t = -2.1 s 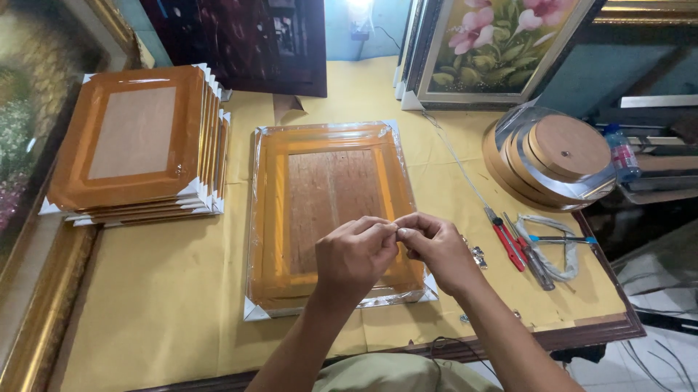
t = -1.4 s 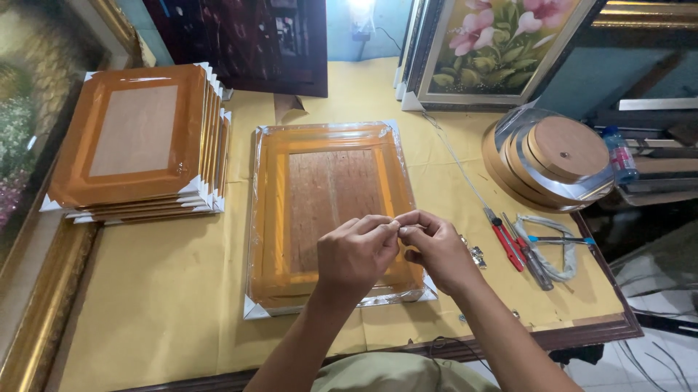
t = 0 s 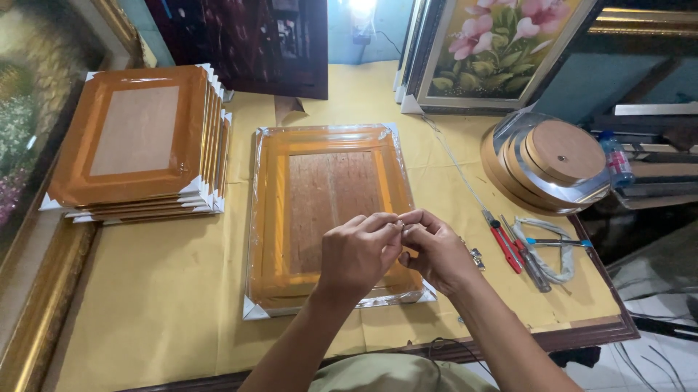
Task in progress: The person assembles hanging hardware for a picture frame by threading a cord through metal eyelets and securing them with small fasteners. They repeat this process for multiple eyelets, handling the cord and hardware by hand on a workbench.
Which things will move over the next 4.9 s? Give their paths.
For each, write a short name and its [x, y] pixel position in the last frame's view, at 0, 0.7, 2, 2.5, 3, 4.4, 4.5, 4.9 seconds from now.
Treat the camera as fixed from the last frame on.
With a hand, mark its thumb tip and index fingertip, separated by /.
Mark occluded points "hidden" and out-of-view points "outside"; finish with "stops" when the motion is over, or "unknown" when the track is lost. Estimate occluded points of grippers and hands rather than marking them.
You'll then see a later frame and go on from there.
small metal frame hanger: [400, 223] [390, 223] [388, 238] [393, 241] [386, 242] [380, 233] stops
left hand: [393, 236]/[392, 237] [384, 225]/[383, 227] [378, 239]/[384, 240] [384, 236]/[387, 239] [384, 236]/[385, 239] [373, 229]/[376, 234] stops
right hand: [401, 235]/[398, 221] [393, 231]/[388, 220] [394, 242]/[387, 236] [400, 250]/[398, 241] [391, 251]/[392, 242] [390, 239]/[389, 235] [388, 241]/[381, 232] [382, 242]/[383, 231]

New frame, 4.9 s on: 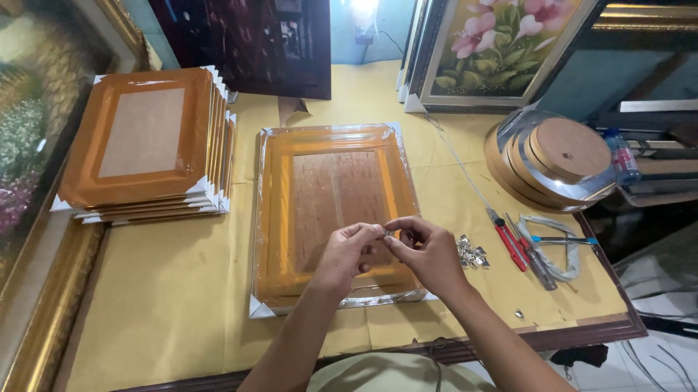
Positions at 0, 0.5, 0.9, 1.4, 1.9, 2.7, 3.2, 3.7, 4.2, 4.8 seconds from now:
small metal frame hanger: [386, 233] [389, 236] [388, 237] [389, 237] [388, 237] [373, 245] [382, 245] [383, 242] [387, 241] [402, 243]
left hand: [381, 231]/[384, 234] [383, 233]/[386, 237] [382, 234]/[387, 239] [381, 233]/[384, 238] [380, 235]/[384, 238] [365, 244]/[367, 247] [374, 241]/[377, 246] [377, 238]/[380, 243] [388, 245]/[386, 242] [399, 240]/[399, 246]
right hand: [389, 240]/[389, 229] [390, 243]/[392, 233] [388, 245]/[391, 232] [394, 241]/[397, 231] [393, 241]/[395, 229] [390, 265]/[393, 258] [387, 245]/[378, 242] [386, 245]/[379, 240] [383, 243]/[380, 243] [402, 248]/[399, 247]

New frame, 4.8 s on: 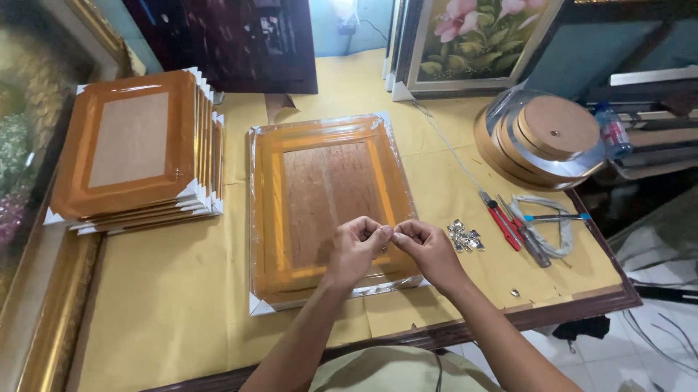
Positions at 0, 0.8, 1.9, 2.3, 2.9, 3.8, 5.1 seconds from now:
small metal frame hanger: [393, 232] [495, 280] [514, 283] [521, 284] stops
small metal frame hanger: hidden hidden [500, 243] [413, 255] [359, 247] [350, 237] [372, 232]
left hand: [388, 229]/[389, 234] [501, 272]/[498, 273] [434, 249]/[433, 245] [388, 249]/[389, 242] [351, 248]/[353, 249] [344, 239]/[347, 240] [371, 239]/[372, 244]
right hand: [392, 236]/[389, 236] [512, 282]/[509, 279] [512, 256]/[497, 247] [415, 255]/[403, 234] [386, 243]/[382, 232] [379, 247]/[374, 245] [371, 236]/[389, 228]

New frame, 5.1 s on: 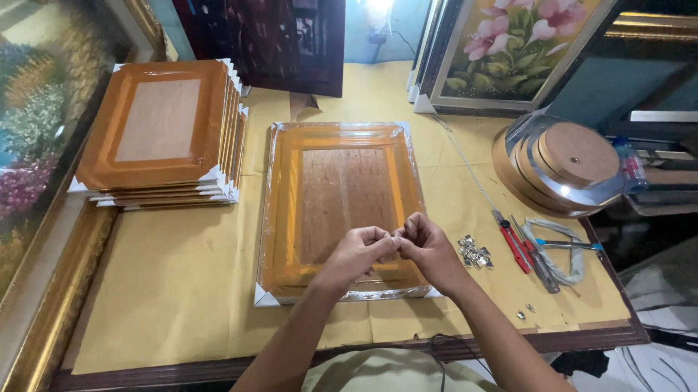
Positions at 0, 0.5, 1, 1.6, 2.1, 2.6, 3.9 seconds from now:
small metal frame hanger: [396, 235] [390, 237] [377, 245] [384, 273] [475, 311] [586, 330] [569, 306]
left hand: [395, 241]/[394, 248] [384, 238]/[387, 241] [375, 246]/[377, 248] [378, 276]/[383, 273] [467, 312]/[467, 311] [541, 336]/[537, 335] [441, 295]/[422, 274]
right hand: [392, 240]/[411, 234] [392, 242]/[414, 240] [380, 248]/[371, 237] [389, 277]/[388, 281] [475, 313]/[473, 320] [584, 330]/[576, 333] [492, 278]/[484, 273]

